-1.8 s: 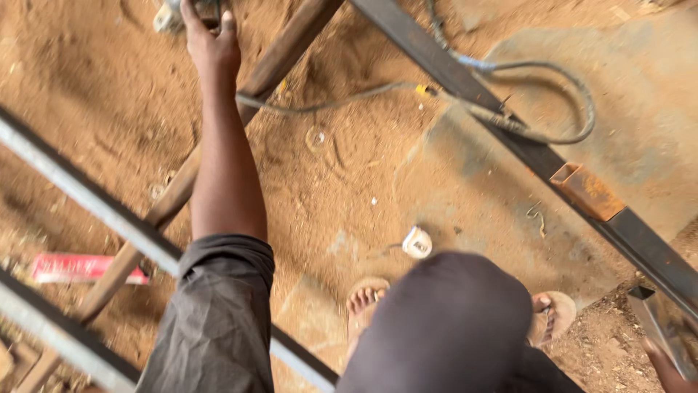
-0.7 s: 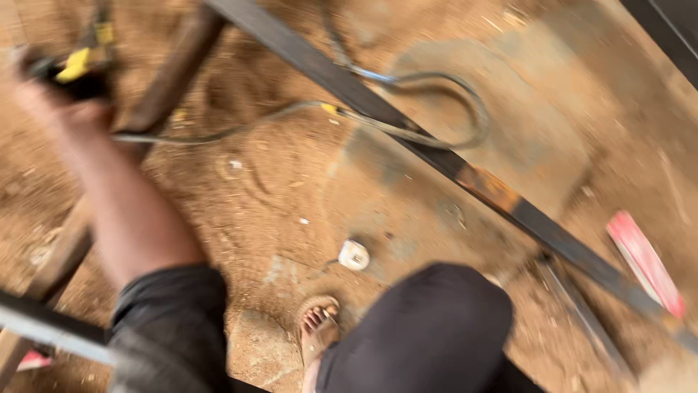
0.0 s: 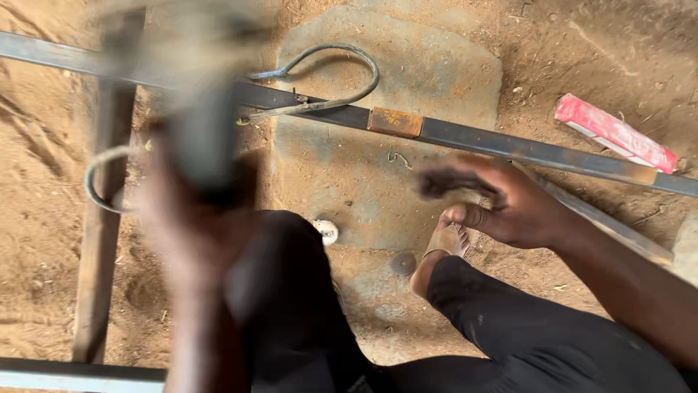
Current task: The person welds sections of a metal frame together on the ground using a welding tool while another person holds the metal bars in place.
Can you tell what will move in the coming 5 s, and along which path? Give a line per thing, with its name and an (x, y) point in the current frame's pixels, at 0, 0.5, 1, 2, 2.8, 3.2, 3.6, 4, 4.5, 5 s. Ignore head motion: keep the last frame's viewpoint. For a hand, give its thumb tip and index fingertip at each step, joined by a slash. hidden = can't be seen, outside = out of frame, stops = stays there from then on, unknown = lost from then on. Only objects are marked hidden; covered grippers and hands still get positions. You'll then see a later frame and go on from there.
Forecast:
welding electrode holder with rod and cable: (202, 120) (527, 133) (569, 185) (510, 240) (496, 236) (499, 230) (503, 218) (506, 215) (502, 214) (500, 214)
left hand: (235, 200)/(196, 164) (507, 204)/(481, 176) (356, 146)/(342, 140) (351, 99)/(355, 72) (347, 101)/(354, 76) (346, 97)/(352, 76) (345, 95)/(351, 77) (345, 95)/(351, 75) (346, 96)/(349, 75) (327, 100)/(336, 77)
right hand: (448, 215)/(420, 172) (516, 174)/(487, 163) (554, 220)/(533, 179) (477, 266)/(506, 223) (468, 264)/(488, 223) (469, 260)/(488, 214) (477, 253)/(494, 209) stops

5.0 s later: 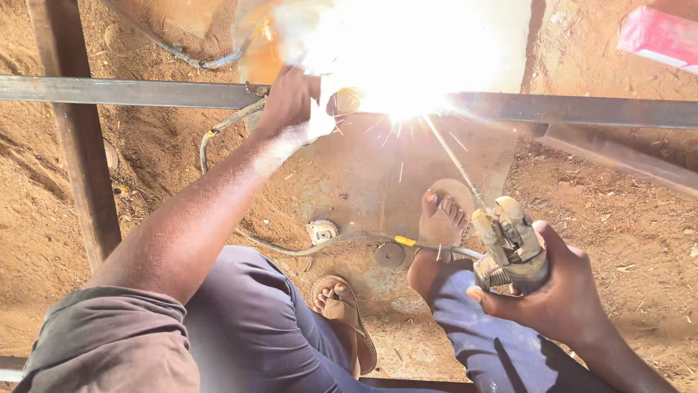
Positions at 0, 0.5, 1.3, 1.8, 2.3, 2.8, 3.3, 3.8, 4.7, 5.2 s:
welding electrode holder with rod and cable: (513, 250) (519, 251) (507, 246) (520, 274) (503, 274) (503, 274) (500, 267) (497, 264) (498, 269) (517, 262)
left hand: (324, 114)/(330, 87) (337, 113)/(337, 93) (336, 111)/(340, 85) (344, 122)/(345, 76) (341, 105)/(343, 71) (344, 101)/(338, 65) (343, 99)/(337, 47) (345, 100)/(330, 40) stops
right hand: (475, 293)/(507, 238) (477, 294)/(506, 228) (472, 288)/(504, 228) (490, 305)/(519, 249) (482, 307)/(509, 256) (479, 306)/(506, 256) (475, 299)/(503, 253) (476, 299)/(499, 247) (477, 304)/(501, 255) (493, 306)/(509, 267)

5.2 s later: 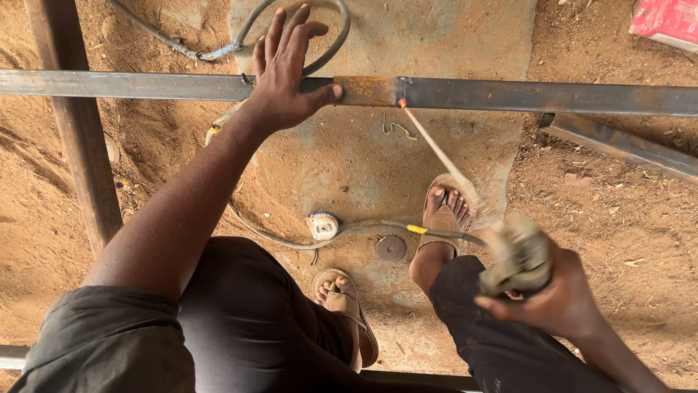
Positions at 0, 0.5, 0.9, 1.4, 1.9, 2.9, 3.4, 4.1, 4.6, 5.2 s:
welding electrode holder with rod and cable: (515, 260) (466, 293) (478, 271) (481, 273) (486, 273) (525, 255) (498, 246) (496, 260) (505, 245) (504, 253)
left hand: (345, 95)/(321, 28) (341, 98)/(316, 16) (338, 98)/(316, 17) (339, 94)/(311, 6) (340, 95)/(313, 16) (320, 95)/outside unknown
right hand: (489, 304)/(507, 264) (468, 309)/(483, 264) (465, 300)/(488, 255) (465, 300)/(492, 255) (468, 298)/(494, 253) (536, 277)/(516, 234) (517, 268)/(497, 235) (512, 277)/(491, 247) (520, 267)/(505, 235) (515, 278)/(503, 247)

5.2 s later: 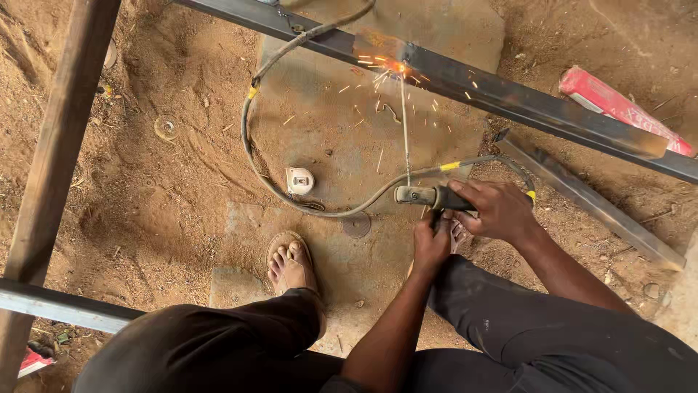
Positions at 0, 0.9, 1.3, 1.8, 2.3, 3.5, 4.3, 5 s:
welding electrode holder with rod and cable: (449, 198) (449, 188) (448, 191) (446, 184) (445, 188) (453, 162) (256, 152) (241, 153)
left hand: (449, 211)/(450, 210) (450, 207)/(452, 203) (453, 211)/(450, 202) (453, 206)/(449, 195) (454, 210)/(448, 199) (456, 192)/(436, 167) (293, 139)/(263, 136) (284, 143)/(250, 143)
right hand: (456, 215)/(451, 181) (456, 204)/(451, 173) (454, 208)/(446, 174) (455, 202)/(448, 168) (456, 203)/(447, 170) (447, 185)/(459, 147) (509, 105)/(525, 86) (503, 109)/(520, 78)

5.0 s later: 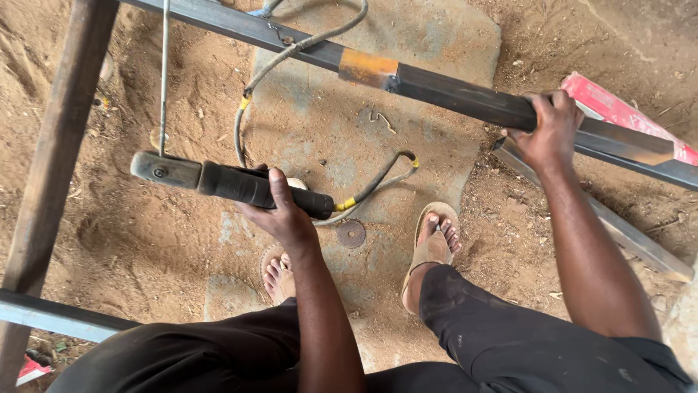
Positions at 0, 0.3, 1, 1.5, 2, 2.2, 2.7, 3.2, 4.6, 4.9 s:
welding electrode holder with rod and cable: (231, 183) (242, 179) (297, 149) (286, 149) (262, 170) (263, 171) (263, 160) (259, 166) (246, 174) (248, 173)
square steel tube with rusty orange ends: (502, 107) (502, 107) (495, 105) (497, 111) (487, 123) (495, 128) (494, 116) (484, 94) (445, 63) (436, 68)
left hand: (274, 174)/(242, 172) (290, 171)/(229, 179) (352, 166)/(278, 155) (342, 165)/(272, 157) (312, 170)/(251, 174) (311, 169)/(249, 172) (313, 161)/(251, 160) (306, 168)/(245, 168) (289, 169)/(239, 176) (290, 168)/(243, 174)
right hand: (505, 132)/(523, 101) (501, 131)/(521, 105) (491, 128)/(515, 94) (503, 131)/(519, 104) (493, 143)/(509, 120) (490, 144)/(511, 122) (476, 129)/(516, 105) (468, 75)/(469, 78) (442, 41)/(445, 36) (423, 54)/(430, 42)

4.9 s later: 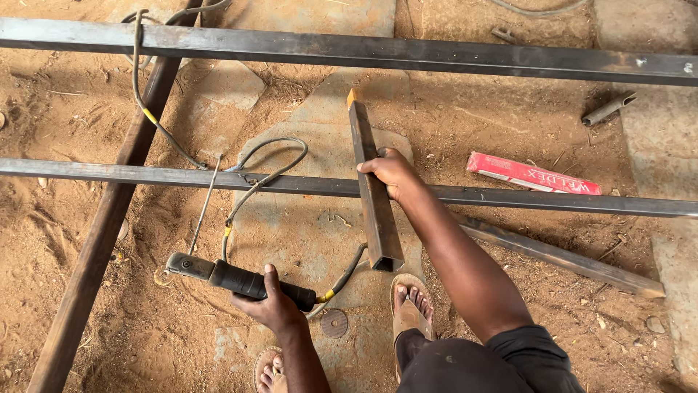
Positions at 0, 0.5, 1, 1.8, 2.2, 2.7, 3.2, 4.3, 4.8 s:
welding electrode holder with rod and cable: (238, 281) (239, 280) (373, 238) (281, 248) (241, 275) (258, 259) (302, 235) (378, 222) (415, 212)
square steel tube with rusty orange ends: (372, 175) (369, 156) (536, 211) (435, 176) (432, 200) (444, 192) (437, 186) stops
left hand: (271, 270)/(235, 283) (270, 269)/(237, 281) (402, 239)/(361, 241) (314, 246)/(272, 252) (270, 262)/(238, 273) (294, 254)/(249, 260) (332, 254)/(280, 246) (385, 246)/(341, 235) (395, 243)/(395, 232)
right hand: (360, 167)/(366, 158) (355, 142)/(365, 145) (491, 201)/(491, 206) (453, 230)/(455, 192) (453, 223)/(446, 193) (462, 211)/(450, 182) (458, 204)/(446, 177) (389, 250)/(376, 236) (412, 229)/(416, 211)

